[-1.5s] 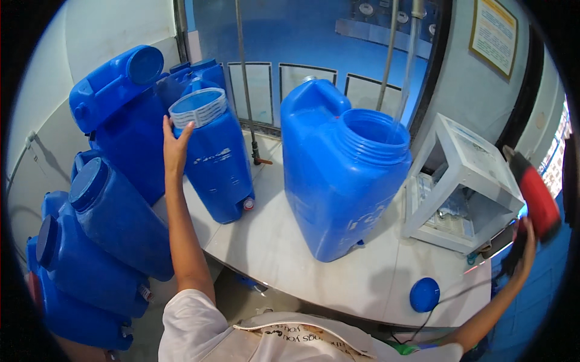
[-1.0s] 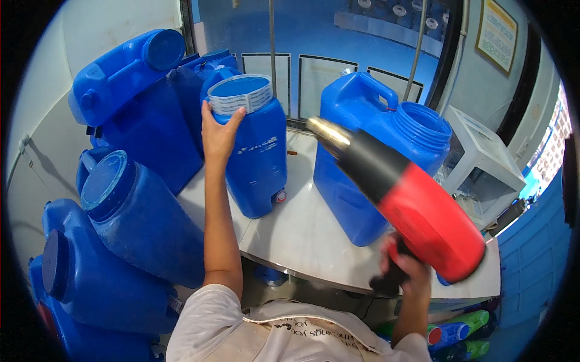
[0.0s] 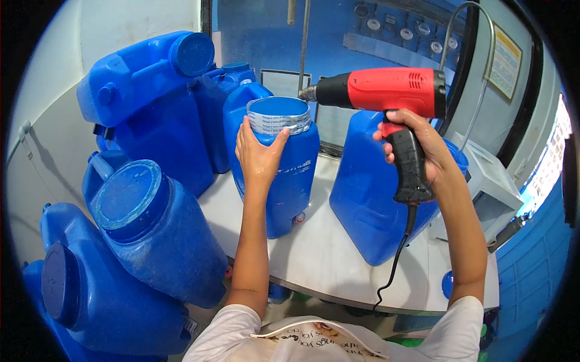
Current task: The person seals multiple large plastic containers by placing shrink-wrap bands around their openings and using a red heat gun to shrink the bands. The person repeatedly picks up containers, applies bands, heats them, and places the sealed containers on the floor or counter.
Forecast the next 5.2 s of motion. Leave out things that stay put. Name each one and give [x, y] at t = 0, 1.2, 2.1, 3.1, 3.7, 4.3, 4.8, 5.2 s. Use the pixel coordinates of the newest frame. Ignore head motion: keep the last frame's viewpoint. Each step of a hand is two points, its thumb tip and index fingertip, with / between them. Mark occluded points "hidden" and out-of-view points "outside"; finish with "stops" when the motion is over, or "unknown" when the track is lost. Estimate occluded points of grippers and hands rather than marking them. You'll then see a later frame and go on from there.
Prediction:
red heat gun: [390, 98] [352, 103] [395, 161] [336, 93] [484, 263] [489, 161] [488, 161] [498, 172]
blue water container with banded cap: [279, 172] [274, 174] [295, 170] [278, 172] [278, 172] [278, 172] [250, 166] [274, 167]
left hand: [286, 132]/[243, 119] [244, 146]/[230, 132] [276, 113]/[240, 111] [214, 133]/[207, 123] [275, 93]/[264, 87] [225, 93]/[224, 88] [227, 93]/[231, 74] [263, 99]/[268, 81]
right hand: [391, 113]/[385, 124] [342, 147]/[345, 146] [391, 183]/[379, 188] [328, 139]/[332, 145] [477, 289]/[476, 266] [493, 172]/[494, 162] [496, 161]/[501, 152] [339, 217]/[323, 222]

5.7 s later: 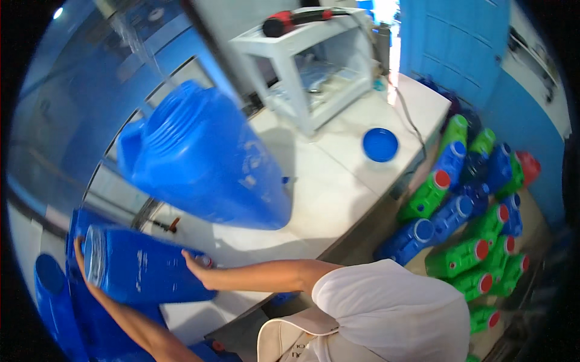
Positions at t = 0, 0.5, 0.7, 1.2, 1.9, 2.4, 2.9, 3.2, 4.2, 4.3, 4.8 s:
blue water container with banded cap: [147, 267] [199, 282] [225, 288] [315, 315] [389, 300] [406, 279] [419, 274] [428, 280] hidden hidden hidden
scuffed blue water container: outside outside outside outside outside outside outside outside outside outside [167, 331]
scuffed blue screw cap: outside outside outside outside outside outside outside outside outside outside [158, 308]
left hand: [93, 252]/[89, 245] [143, 262]/[130, 248] [159, 282]/[141, 263] outside/[266, 357] [388, 311]/[380, 312] [406, 287]/[401, 290] [420, 283]/[419, 279] [439, 249]/[437, 240] outside [101, 351]/[107, 347] [81, 285]/[98, 290]
right hand: [182, 252]/[193, 259] [239, 266]/[248, 270] [269, 270]/[273, 270] [370, 267]/[351, 272] [439, 294]/[432, 292] [409, 361]/[407, 361] [441, 319]/[437, 320] [435, 280]/[431, 284] outside/[118, 360] outside/[124, 356] [163, 334]/[121, 286]

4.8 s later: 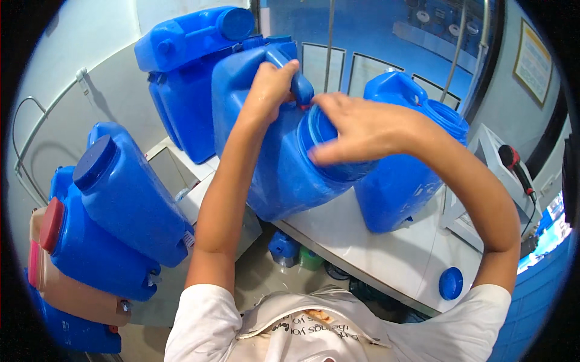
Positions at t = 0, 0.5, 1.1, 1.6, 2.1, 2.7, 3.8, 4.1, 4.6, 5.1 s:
scuffed blue water container: [281, 149] [312, 141] [297, 129] [310, 120] [300, 119] [291, 120] stops
scuffed blue screw cap: [337, 143] [373, 136] [341, 212] [333, 200] stops
small shrink-wrap band: hidden hidden hidden hidden hidden hidden hidden hidden [475, 250] [437, 233]
left hand: [295, 59]/[296, 78] [334, 61]/[329, 79] [284, 48]/[290, 56] [298, 49]/[303, 59] [295, 48]/[300, 58] [228, 49]/[234, 50] [398, 220]/[400, 217] [436, 211]/[436, 209] [417, 158]/[411, 152] [436, 238]/[434, 235]
right hand: [316, 149]/[325, 103] [342, 146]/[348, 104] [328, 221]/[335, 189] [345, 146]/[335, 145] [341, 129]/[339, 131] [461, 242]/[458, 242] [487, 232]/[486, 234] [493, 231]/[493, 232] [474, 255]/[476, 252] [440, 240]/[440, 235]

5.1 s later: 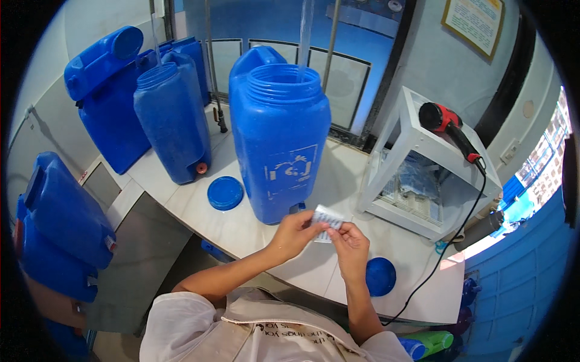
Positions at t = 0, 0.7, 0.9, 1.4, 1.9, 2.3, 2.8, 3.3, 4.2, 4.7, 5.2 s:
red heat gun: [446, 125] [428, 116] [444, 120] [473, 119] [400, 295] [241, 231] [225, 197] [227, 195] [488, 147] [453, 127] [453, 133]
scuffed blue screw cap: [225, 193] [225, 193] [225, 193] [225, 193] [225, 193] [225, 193] [225, 193] [225, 193] [225, 193] [232, 190] [157, 184]
small shrink-wrap band: [326, 223] [199, 196] [199, 177] [207, 169] [213, 172] [213, 177] [217, 177] [215, 177] [202, 168] stops
left hand: [325, 228]/[324, 225] [198, 198]/[197, 195] [199, 182]/[197, 177] [206, 176]/[208, 171] [211, 180]/[213, 174] [204, 184]/[204, 178] [203, 174]/[211, 171] [199, 175]/[209, 171] [206, 189]/[208, 182] [244, 202]/[227, 183] [168, 188]/[153, 180]
right hand: [331, 231]/[332, 224] [438, 132]/[443, 121] [449, 132]/[452, 124] [472, 139]/[481, 138] [360, 332]/[380, 300] [231, 261]/[235, 251] [215, 222]/[218, 216] [219, 219]/[222, 214] [485, 179]/[492, 171] [454, 132]/[464, 119] [328, 137]/[326, 133]

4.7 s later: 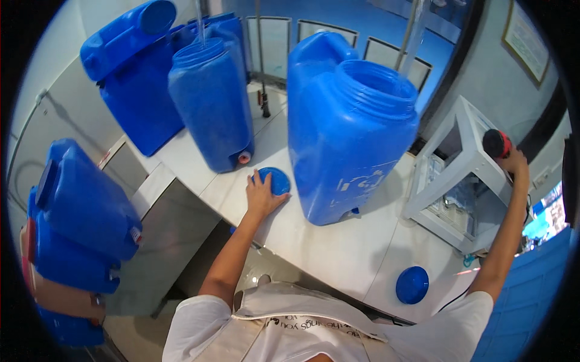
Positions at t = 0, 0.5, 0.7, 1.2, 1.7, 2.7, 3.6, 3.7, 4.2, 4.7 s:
scuffed blue screw cap: [273, 183] [187, 172] [191, 166] stops
glossy blue screw cap: [412, 284] [412, 284] [412, 284] [412, 284] [381, 264] [170, 279] [178, 261] [189, 268] [259, 170] [285, 143]
left hand: [285, 197]/[267, 175] [198, 176]/[181, 166] [203, 175]/[188, 165] [389, 293]/[411, 272] [379, 266]/[378, 262] [152, 266]/[141, 254] [154, 252]/[148, 249] [165, 251]/[161, 248] [239, 172]/[235, 161] [277, 145]/[281, 143]
right hand: [499, 150]/[508, 139] [382, 138]/[379, 132] [382, 142]/[380, 137] [364, 135]/[362, 134] [395, 178]/[390, 172] [142, 240]/[139, 233] [520, 158]/[527, 146] [502, 150]/[504, 140] [361, 137]/[361, 131] [374, 167]/[379, 157]

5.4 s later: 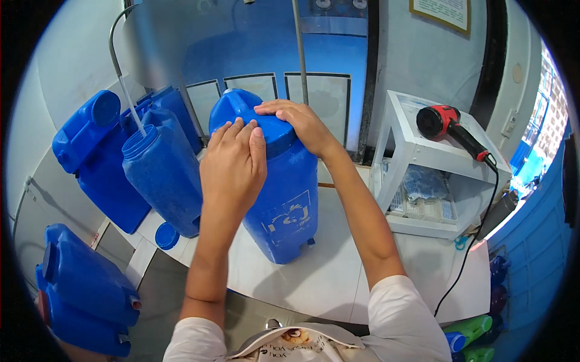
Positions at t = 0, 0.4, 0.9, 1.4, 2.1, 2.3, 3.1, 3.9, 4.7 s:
glossy blue screw cap: [265, 131] [266, 130] [248, 133] [258, 133] stops
large shrink-wrap band: hidden hidden hidden hidden hidden [414, 181] [361, 200] [264, 131] [266, 133]
left hand: [263, 132]/[253, 124] [227, 115]/[218, 104] [227, 125]/[211, 112] [221, 128]/[212, 112] [354, 240]/[366, 225] [377, 215]/[378, 211] [346, 200]/[346, 197] [220, 125]/[218, 116] [223, 134]/[224, 118]
right hand: [280, 111]/[260, 111] [303, 81]/[291, 96] [280, 109]/[280, 119] [304, 131]/[303, 119] [391, 191]/[393, 188] [406, 186]/[406, 183] [367, 210]/[382, 204] [302, 108]/[287, 97] [292, 91]/[293, 87]

